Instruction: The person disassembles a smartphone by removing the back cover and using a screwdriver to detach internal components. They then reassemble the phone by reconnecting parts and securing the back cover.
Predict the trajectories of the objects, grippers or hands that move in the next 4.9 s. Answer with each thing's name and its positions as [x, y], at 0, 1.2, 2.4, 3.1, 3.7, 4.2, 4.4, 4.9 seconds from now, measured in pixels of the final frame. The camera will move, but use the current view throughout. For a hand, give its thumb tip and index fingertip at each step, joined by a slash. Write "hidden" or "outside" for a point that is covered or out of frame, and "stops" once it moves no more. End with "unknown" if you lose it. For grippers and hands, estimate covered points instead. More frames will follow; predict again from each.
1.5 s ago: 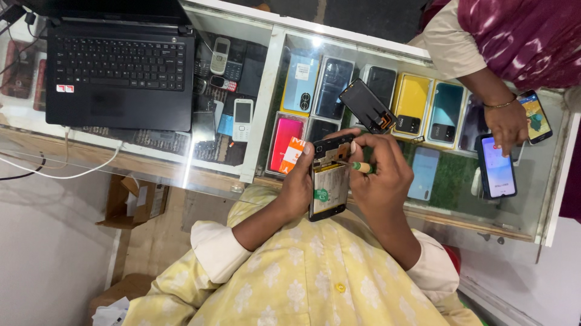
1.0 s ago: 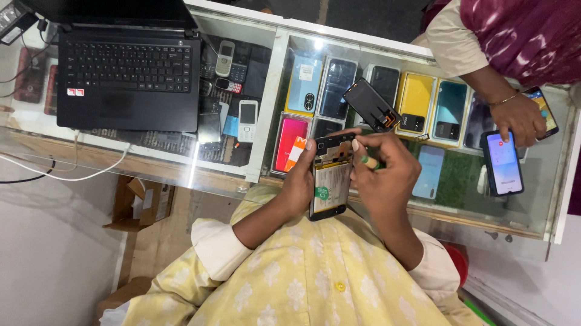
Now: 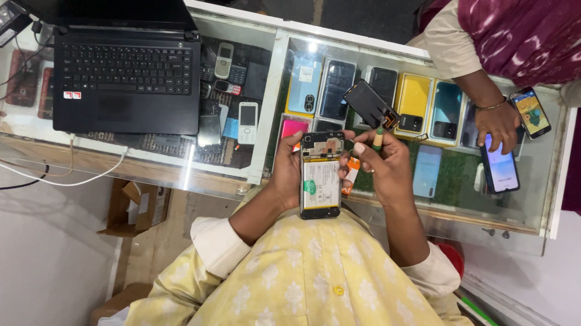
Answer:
opened smartphone body with exposed battery: [321, 176] [313, 167] [320, 180] [325, 173] [324, 175] [325, 181] [329, 178] [306, 162]
green-handled screwdriver: [379, 139] [369, 154] [377, 164] [377, 158] [378, 161] [381, 168] [391, 165] [424, 171]
left hand: [301, 130]/[351, 135] [299, 122]/[334, 133] [323, 138]/[341, 151] [331, 133]/[345, 148] [331, 138]/[345, 152] [334, 139]/[347, 154] [335, 142]/[351, 156] [307, 160]/[315, 149]
right hand: [360, 145]/[359, 140] [365, 156]/[369, 145] [370, 162]/[374, 159] [369, 156]/[375, 154] [372, 156]/[377, 156] [373, 164]/[374, 161] [392, 163]/[391, 153] [420, 176]/[432, 165]

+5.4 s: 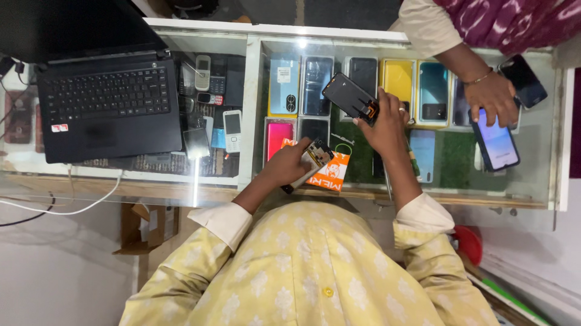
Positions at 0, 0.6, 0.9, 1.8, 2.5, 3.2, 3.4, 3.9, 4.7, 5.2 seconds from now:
black Vivo phone back cover: [350, 99] [353, 100] [350, 102] [354, 102] [343, 159] [331, 151] [337, 156] [339, 153] [367, 165] [370, 158]
left hand: [310, 166]/[310, 145] [318, 177]/[314, 144] [316, 178]/[311, 146] [317, 177]/[311, 146] [303, 147]/[309, 141] [297, 166]/[301, 160] [302, 170]/[307, 163] [275, 176]/[283, 178] [312, 179]/[305, 148] [314, 161]/[289, 138]
right hand: [354, 120]/[382, 82] [356, 124]/[373, 101] [356, 121]/[368, 107] [368, 118]/[369, 109] [350, 181]/[360, 147] [339, 183]/[352, 144] [330, 179]/[345, 132] [344, 161]/[343, 129] [376, 167]/[365, 143] [379, 161]/[360, 134]

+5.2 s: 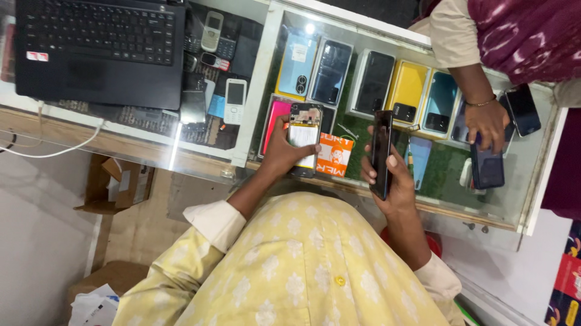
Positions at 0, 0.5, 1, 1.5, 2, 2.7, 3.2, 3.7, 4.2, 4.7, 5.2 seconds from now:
opened smartphone body with exposed battery: [304, 139] [314, 146] [318, 141] [324, 148] [330, 154] [327, 164] [329, 176] stops
black Vivo phone back cover: [381, 155] [343, 156] [322, 150] [319, 160] [319, 169] [320, 178] [322, 190] stops
left hand: [318, 148]/[297, 119] [297, 135]/[311, 122] [298, 139]/[318, 124] [296, 144]/[312, 131] [297, 150]/[313, 137] [300, 157]/[320, 145] [297, 172]/[319, 161] [292, 174]/[311, 169] [297, 175]/[319, 169] stops
right hand: [390, 160]/[372, 129] [321, 170]/[364, 126] [308, 163]/[350, 123] [354, 159]/[363, 135] [338, 162]/[349, 141] [349, 161]/[353, 155] [351, 171]/[361, 170] [348, 177]/[357, 169] [352, 174]/[359, 172] stops

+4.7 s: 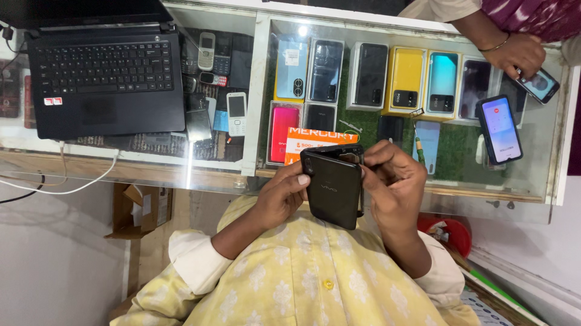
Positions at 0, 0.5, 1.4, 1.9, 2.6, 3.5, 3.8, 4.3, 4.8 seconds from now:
opened smartphone body with exposed battery: [336, 177] [334, 177] [302, 158] [323, 157] stops
black Vivo phone back cover: [332, 189] [330, 188] [302, 156] [324, 154] [321, 153] [319, 153] [322, 149] [323, 144] [324, 142]
small thin metal pry tool: [350, 126] [350, 126] [350, 126] [350, 126] [350, 125] [376, 158] [374, 157] [361, 178] [320, 206]
left hand: [305, 175]/[327, 166] [304, 172]/[325, 164] [303, 139]/[305, 130] [332, 149]/[337, 138] [306, 174]/[315, 130] [305, 170]/[312, 135] [308, 161]/[309, 135] [303, 150]/[305, 133] [299, 144]/[304, 132]
right hand: [358, 170]/[366, 164] [357, 166]/[365, 161] [347, 158]/[351, 147] [354, 150]/[357, 144] [355, 128]/[359, 124] [375, 164]/[381, 147] [372, 161]/[375, 148] [366, 174]/[373, 163] [329, 207]/[328, 205]

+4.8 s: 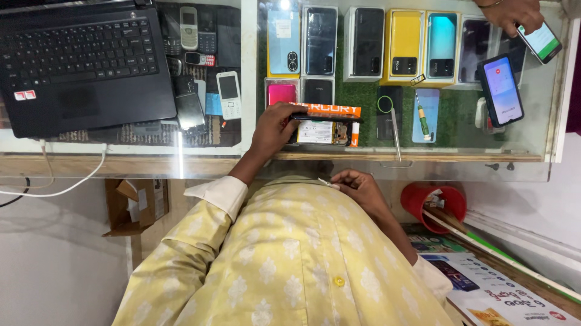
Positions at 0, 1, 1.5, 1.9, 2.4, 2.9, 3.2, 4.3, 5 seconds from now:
small thin metal pry tool: [328, 184] [291, 198] [331, 159] [332, 159] [338, 144] [339, 141] stops
right hand: [333, 185]/[333, 183] [295, 202]/[294, 202] [341, 170]/[342, 167] [337, 165]/[339, 165] [336, 147]/[342, 145] [338, 145]/[344, 143] stops

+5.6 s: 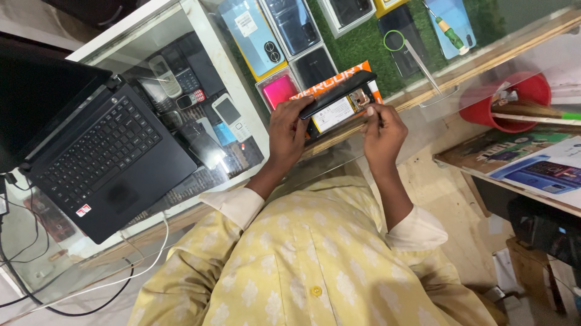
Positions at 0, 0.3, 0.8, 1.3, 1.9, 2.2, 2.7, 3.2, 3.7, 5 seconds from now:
green-handled screwdriver: [448, 31] [448, 31] [448, 31] [448, 31] [446, 29] [404, 31] [351, 25] [382, 28] [415, 89] [396, 112]
small thin metal pry tool: [360, 112] [360, 111] [357, 112] [411, 92] hidden hidden hidden hidden hidden hidden
right hand: [370, 107]/[367, 108] [365, 113]/[366, 110] [360, 114]/[361, 108] [409, 88]/[408, 86] [445, 36]/[455, 26] [403, 35]/[406, 22] [348, 28]/[349, 18] [378, 28]/[378, 22] [416, 89]/[416, 78] [393, 113]/[394, 107]

